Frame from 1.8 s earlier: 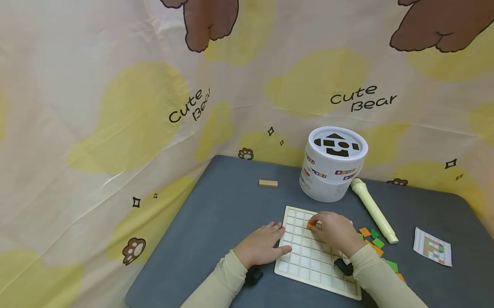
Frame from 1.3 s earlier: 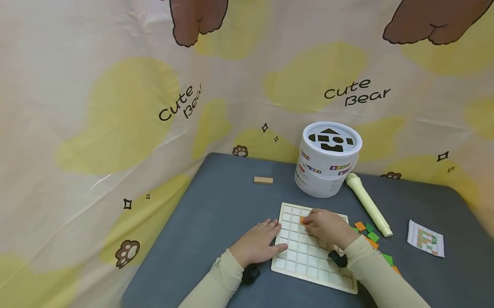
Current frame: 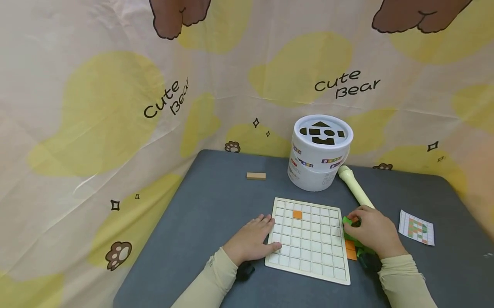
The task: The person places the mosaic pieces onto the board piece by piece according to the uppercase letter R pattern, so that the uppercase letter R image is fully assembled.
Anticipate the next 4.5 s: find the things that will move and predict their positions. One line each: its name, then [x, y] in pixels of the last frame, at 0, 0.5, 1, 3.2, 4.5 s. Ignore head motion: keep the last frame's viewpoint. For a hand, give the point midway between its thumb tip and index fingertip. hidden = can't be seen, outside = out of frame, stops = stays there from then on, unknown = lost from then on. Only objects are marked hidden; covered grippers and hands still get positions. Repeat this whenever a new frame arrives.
light green square tile: [347, 222] [306, 216] stops
orange square tile: [352, 219] [352, 219] [351, 218] [316, 215] [316, 215]
dark green quarter-circle tile: [362, 221] [362, 221] hidden [362, 213] [327, 217]
right hand: [341, 225] [304, 220] [347, 215] [357, 213] [326, 213]

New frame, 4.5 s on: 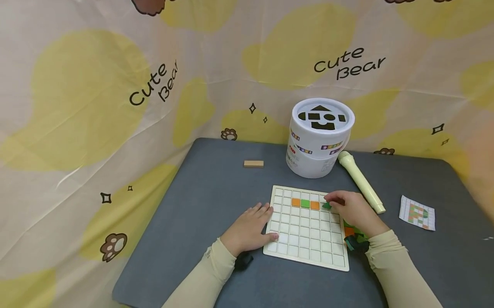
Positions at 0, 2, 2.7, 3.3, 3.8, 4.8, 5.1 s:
light green square tile: hidden hidden hidden [365, 212] [352, 203] [294, 211] [294, 212]
right hand: [326, 203] [320, 208] [350, 194] [363, 215] [346, 207] [294, 216] [293, 215]

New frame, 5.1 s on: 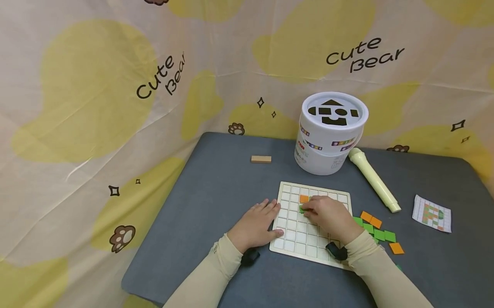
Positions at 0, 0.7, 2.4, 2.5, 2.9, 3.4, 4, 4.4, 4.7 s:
orange square tile: [366, 216] [366, 216] [366, 216] [366, 216] [365, 216] [365, 213] [302, 220] stops

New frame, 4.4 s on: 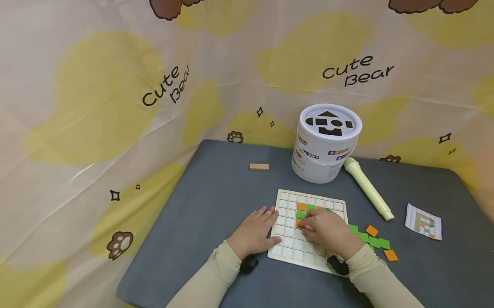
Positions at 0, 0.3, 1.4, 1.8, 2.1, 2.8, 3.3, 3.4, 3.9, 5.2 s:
light green square tile: [354, 228] [354, 228] [355, 227] [309, 225] stops
orange square tile: [372, 231] [372, 231] [372, 231] [372, 231] [372, 231] [372, 229] [369, 228] [369, 228] [374, 228] [319, 227]
right hand: [301, 229] [346, 220] [352, 228] [312, 230] [307, 231] [372, 230] [366, 228] [366, 228] [371, 232] [317, 232]

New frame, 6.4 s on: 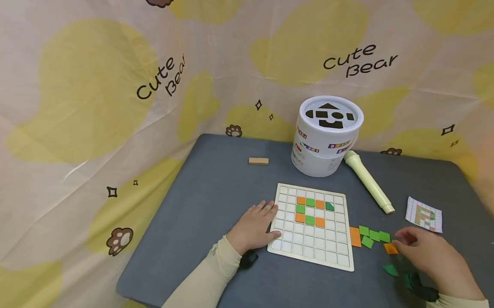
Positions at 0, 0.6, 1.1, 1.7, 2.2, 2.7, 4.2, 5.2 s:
dark green quarter-circle tile: [391, 270] [377, 259] [332, 220] [329, 224] stops
right hand: [392, 246] [370, 258] [332, 221] [324, 227] stops

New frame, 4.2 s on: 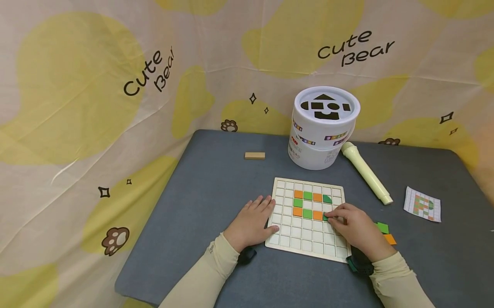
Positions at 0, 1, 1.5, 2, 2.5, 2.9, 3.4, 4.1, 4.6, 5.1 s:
light green square tile: [383, 228] [383, 228] [383, 228] [383, 224] [386, 225] [341, 207] [327, 208] stops
right hand: [325, 220] [324, 222] [373, 219] [379, 227] [378, 227] [341, 210] [324, 210] [327, 222] [359, 218] [361, 223]

